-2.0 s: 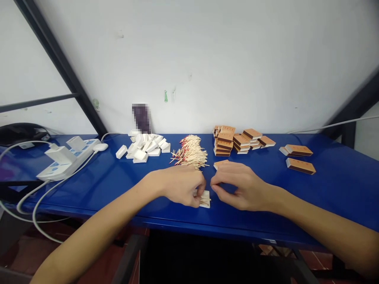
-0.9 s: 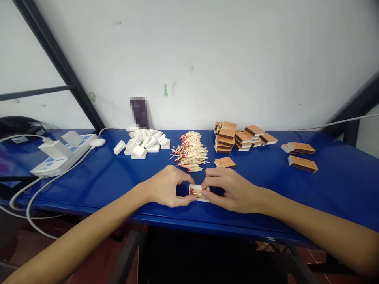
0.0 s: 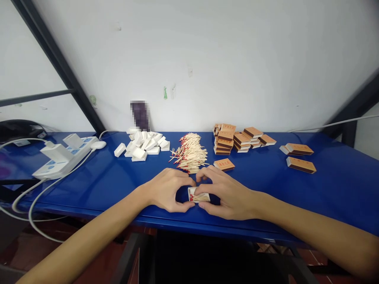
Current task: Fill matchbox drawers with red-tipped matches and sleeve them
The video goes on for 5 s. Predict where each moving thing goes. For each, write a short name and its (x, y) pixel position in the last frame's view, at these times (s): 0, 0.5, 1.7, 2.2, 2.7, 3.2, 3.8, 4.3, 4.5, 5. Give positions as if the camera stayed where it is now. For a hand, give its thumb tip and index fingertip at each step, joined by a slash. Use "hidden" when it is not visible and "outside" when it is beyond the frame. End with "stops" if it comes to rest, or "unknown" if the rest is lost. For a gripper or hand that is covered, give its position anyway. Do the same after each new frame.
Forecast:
left hand: (193, 206)/(194, 192) (191, 206)/(192, 192) (193, 172)/(193, 171) (196, 203)/(192, 187) (190, 167)/(193, 168) (184, 166)/(185, 169) (183, 175)/(188, 175) (183, 177)/(188, 179) (184, 178)/(189, 180) (180, 174)/(183, 173)
right hand: (201, 203)/(197, 200) (205, 191)/(206, 190) (202, 175)/(197, 175) (201, 176)/(199, 178) (203, 178)/(200, 181) (204, 178)/(197, 179) (202, 179)/(198, 183) stops

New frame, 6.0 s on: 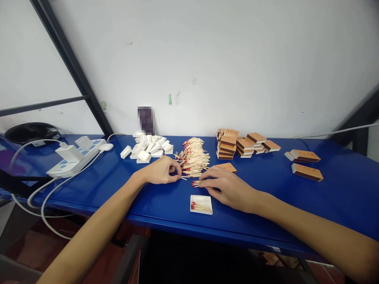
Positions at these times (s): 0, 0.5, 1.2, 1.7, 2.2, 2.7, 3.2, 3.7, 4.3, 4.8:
left hand: (180, 178)/(179, 179) (185, 182)/(185, 183) (189, 181)/(190, 183) (184, 181)/(187, 182) (188, 182)/(191, 184) (182, 179)/(184, 179) (182, 179)/(183, 179) (186, 181)/(189, 183) (184, 179)/(193, 179) (185, 177)/(193, 179)
right hand: (206, 186)/(197, 189) (206, 187)/(197, 189) (206, 187)/(198, 191) (206, 187)/(197, 191) (207, 183)/(199, 186) (207, 184)/(198, 187) (207, 186)/(200, 186) (207, 184)/(201, 185) stops

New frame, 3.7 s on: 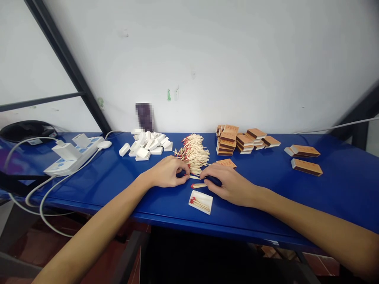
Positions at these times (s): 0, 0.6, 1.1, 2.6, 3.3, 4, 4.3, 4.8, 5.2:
small bunch of red-tipped matches: (199, 185) (199, 185) (199, 185) (199, 181) (199, 179) (199, 178) (199, 178) (201, 178) (203, 178)
left hand: (186, 178)/(189, 179) (184, 176)/(193, 176) (185, 174)/(192, 175) (197, 185)/(194, 179) (196, 182)/(193, 182) (196, 181)/(196, 182) (195, 182)/(195, 181) (195, 181)/(196, 180) (197, 183)/(199, 176)

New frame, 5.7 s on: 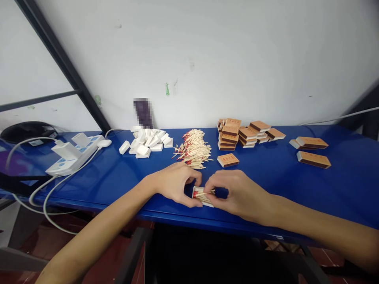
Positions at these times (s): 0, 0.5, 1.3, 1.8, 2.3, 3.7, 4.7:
white matchbox drawer: (203, 197) (204, 193) (205, 192) (205, 193) (207, 193) (208, 187) (209, 193)
left hand: (202, 209)/(195, 191) (204, 205)/(196, 189) (205, 205)/(195, 189) (202, 195)/(196, 188) (201, 196)/(193, 186) (195, 170)/(189, 176) (191, 161)/(184, 169)
right hand: (208, 194)/(209, 199) (207, 191)/(206, 193) (207, 193)/(205, 196) (211, 191)/(204, 195) (214, 186)/(207, 188) (211, 194)/(201, 192) (213, 199)/(205, 198)

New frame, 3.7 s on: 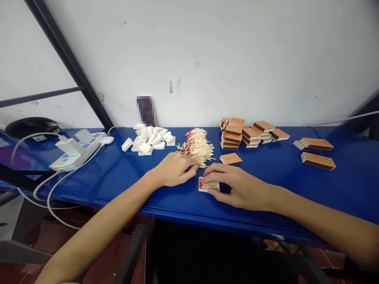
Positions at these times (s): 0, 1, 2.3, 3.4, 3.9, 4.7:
white matchbox drawer: (209, 185) (210, 191) stops
left hand: (197, 168)/(190, 174) (192, 159)/(186, 167) (194, 162)/(187, 169) (194, 165)/(186, 172) (186, 159)/(187, 162) (185, 167)/(190, 169)
right hand: (211, 192)/(202, 190) (213, 197)/(205, 196) (213, 204)/(214, 197) (211, 205)/(210, 202) (208, 202)/(202, 189) (216, 171)/(202, 171)

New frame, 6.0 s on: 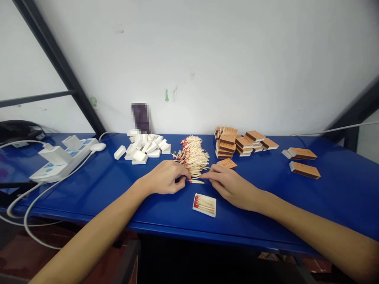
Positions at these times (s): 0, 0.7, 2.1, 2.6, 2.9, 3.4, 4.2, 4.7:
left hand: (181, 180)/(190, 183) (182, 179)/(192, 180) (183, 184)/(187, 183) (183, 184)/(188, 184) (185, 185)/(193, 185) (183, 177)/(187, 177) (184, 177)/(184, 178) (190, 179)/(191, 180)
right hand: (211, 180)/(198, 179) (210, 181)/(199, 181) (213, 180)/(206, 184) (211, 181)/(201, 182) (210, 182)/(200, 183) (210, 181)/(200, 179) stops

